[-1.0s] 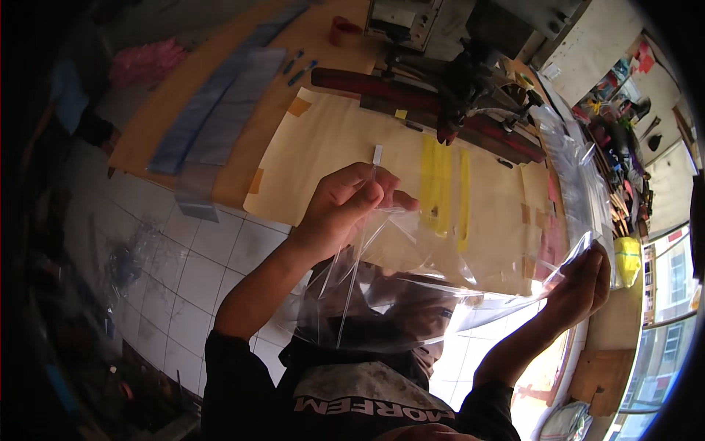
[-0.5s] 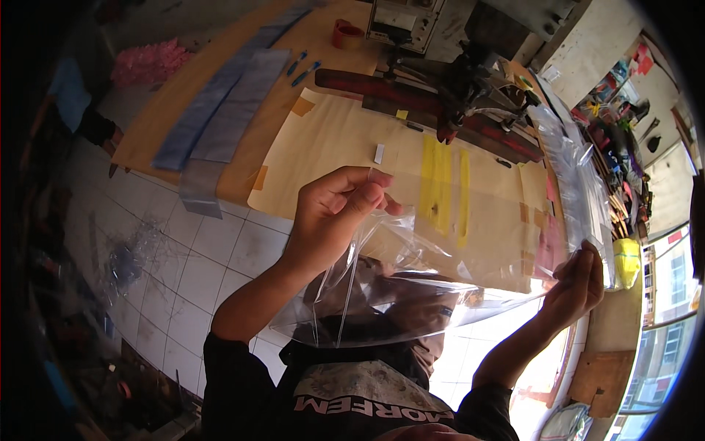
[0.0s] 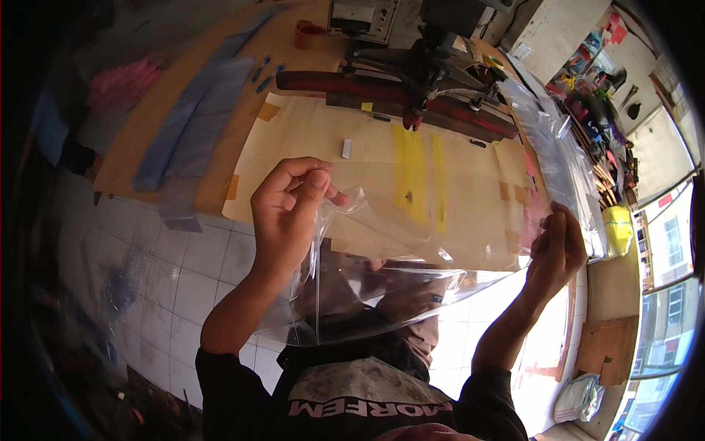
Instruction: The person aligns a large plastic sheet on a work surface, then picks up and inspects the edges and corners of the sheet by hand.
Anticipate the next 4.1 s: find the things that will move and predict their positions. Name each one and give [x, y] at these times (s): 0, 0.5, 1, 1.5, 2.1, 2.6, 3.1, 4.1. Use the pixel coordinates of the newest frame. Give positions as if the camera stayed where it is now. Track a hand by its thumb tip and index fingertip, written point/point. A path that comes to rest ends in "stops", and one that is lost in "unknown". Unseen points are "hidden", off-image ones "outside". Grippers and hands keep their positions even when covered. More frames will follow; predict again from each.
large clear plastic sheet: [402, 245] [384, 245] [383, 220] [388, 209] [391, 202] [392, 201] [397, 196] [403, 188]
left hand: [324, 174]/[328, 169] [322, 156]/[325, 163] [357, 133]/[353, 141] [371, 128]/[364, 134] [366, 139]/[365, 129] [373, 130]/[371, 127] [370, 136]/[369, 128] [373, 139]/[371, 121]
right hand: [560, 212]/[555, 201] [525, 196]/[522, 189] [493, 166]/[492, 166] [489, 161]/[485, 160] [485, 159]/[489, 157] [490, 156]/[486, 152] stops

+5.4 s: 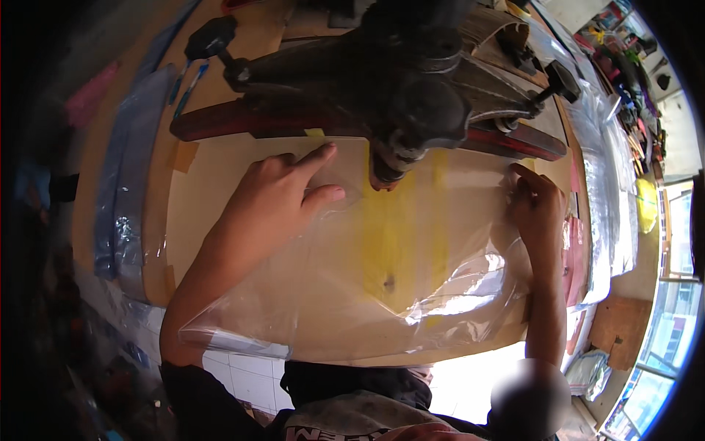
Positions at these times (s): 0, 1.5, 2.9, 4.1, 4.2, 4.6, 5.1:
large clear plastic sheet: [374, 259] [370, 259] [370, 260] [374, 256] [373, 256] [366, 239] [358, 242]
left hand: [334, 190]/[324, 152] [311, 174]/[322, 148] [310, 176]/[318, 149] [312, 171]/[322, 148] [311, 171]/[322, 148] [305, 175]/[322, 142] [156, 253]/[157, 229]
right hand: [527, 184]/[516, 166] [525, 181]/[514, 163] [520, 177]/[512, 159] [524, 176]/[514, 160] [523, 179]/[514, 162] [528, 179]/[520, 165] [584, 266]/[584, 254]

